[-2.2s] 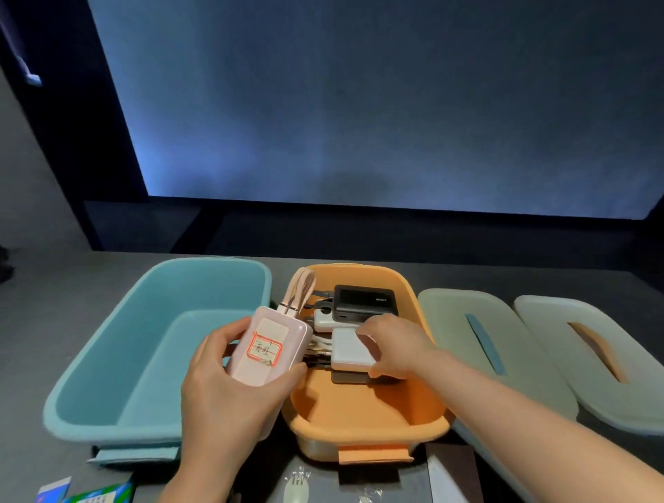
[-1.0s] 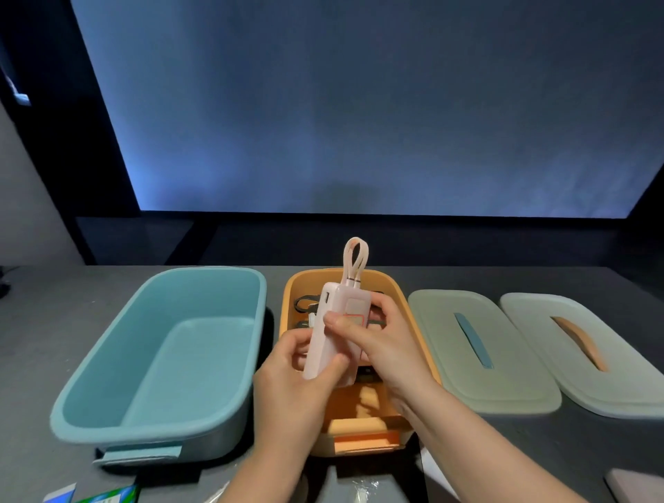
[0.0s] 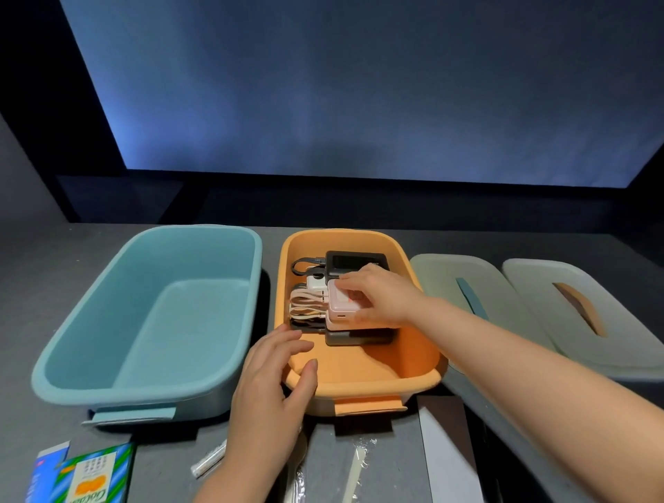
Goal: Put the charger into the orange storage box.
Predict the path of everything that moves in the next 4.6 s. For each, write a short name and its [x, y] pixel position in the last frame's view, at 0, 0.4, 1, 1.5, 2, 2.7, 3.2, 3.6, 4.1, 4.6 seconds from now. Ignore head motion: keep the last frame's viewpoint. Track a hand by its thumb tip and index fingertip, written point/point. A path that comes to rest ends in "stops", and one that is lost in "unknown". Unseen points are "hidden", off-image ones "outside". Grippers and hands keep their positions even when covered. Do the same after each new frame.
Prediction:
plain pink power bank: [662, 453] [662, 453] [662, 453] outside outside outside [376, 328] [363, 359] [369, 366] [362, 394]
left hand: [313, 366]/[319, 350] [335, 367]/[344, 352] outside outside outside [339, 400]/[341, 380] [331, 386]/[326, 391] [328, 380]/[327, 378] [327, 380]/[328, 382] [450, 441]/[463, 439]
right hand: [345, 312]/[343, 294] [378, 307]/[373, 275] outside outside outside/[634, 434] [592, 473]/[617, 430] [350, 349]/[363, 292] [358, 373]/[364, 353] [361, 352]/[361, 326] [525, 468]/[521, 413]

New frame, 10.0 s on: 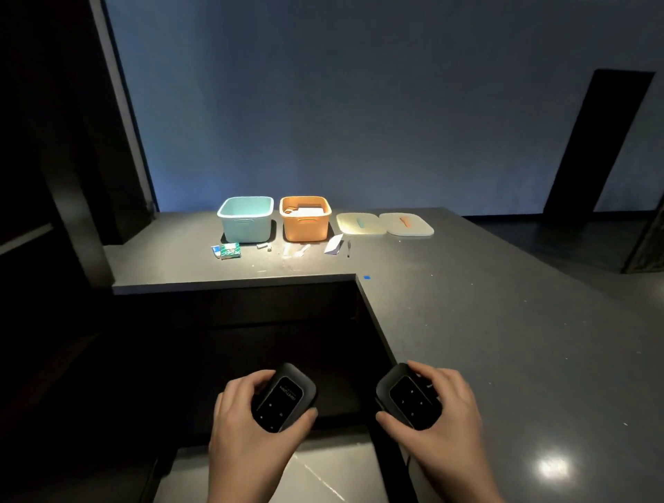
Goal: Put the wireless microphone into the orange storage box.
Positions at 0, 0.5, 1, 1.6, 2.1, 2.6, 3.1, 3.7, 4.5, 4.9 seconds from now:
black wireless microphone case: [283, 398] [257, 265] [272, 223] [283, 191] [285, 183] [291, 187] [301, 188] [308, 199] [309, 209] [308, 199]
black wireless microphone case: [409, 397] [321, 265] [322, 227] [325, 197] [309, 209] [314, 226] stops
left hand: [319, 421]/[284, 380] [274, 277]/[257, 256] [282, 232]/[272, 218] [293, 199]/[281, 187] [294, 191]/[284, 180] [301, 196]/[291, 185] [302, 199]/[299, 189] [294, 209]/[293, 200] [294, 211]/[295, 204] [306, 204]/[308, 199]
right hand: [377, 429]/[398, 370] [305, 279]/[323, 252] [311, 236]/[322, 218] [316, 205]/[325, 190] [303, 214]/[304, 205] [304, 197]/[301, 198] [309, 188]/[307, 188] [305, 212]/[304, 196] [308, 218]/[305, 211] [323, 209]/[321, 203]

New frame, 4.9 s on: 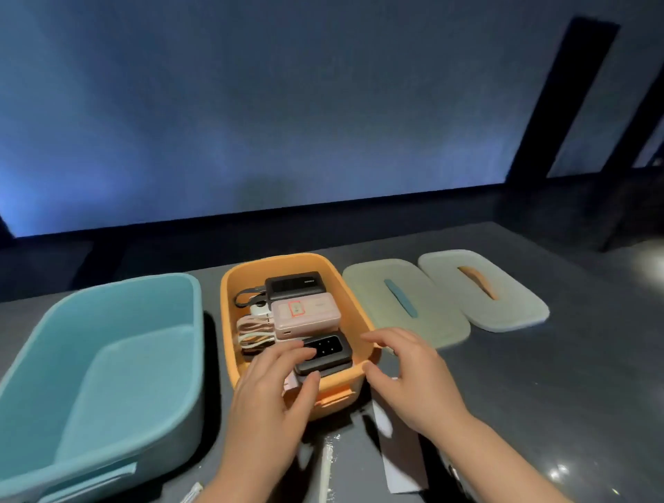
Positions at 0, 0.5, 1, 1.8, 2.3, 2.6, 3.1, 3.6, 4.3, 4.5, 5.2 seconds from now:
left hand: [319, 376]/[321, 353] outside unknown
right hand: [366, 363]/[356, 337] outside unknown

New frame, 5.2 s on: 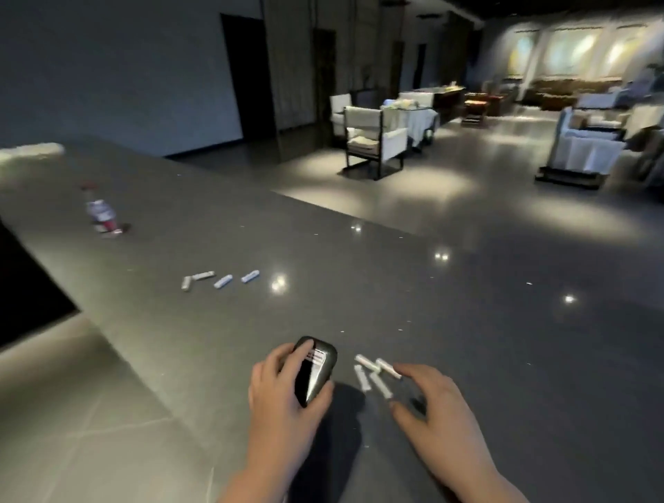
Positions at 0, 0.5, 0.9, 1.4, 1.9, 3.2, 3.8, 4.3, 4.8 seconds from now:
black microphone case with white sticker: [310, 370] outside outside outside outside outside outside outside outside
left hand: [331, 386]/[313, 343] outside outside outside outside outside outside outside outside
right hand: [390, 405]/[388, 367] [31, 396]/[22, 360] outside outside outside outside outside outside outside

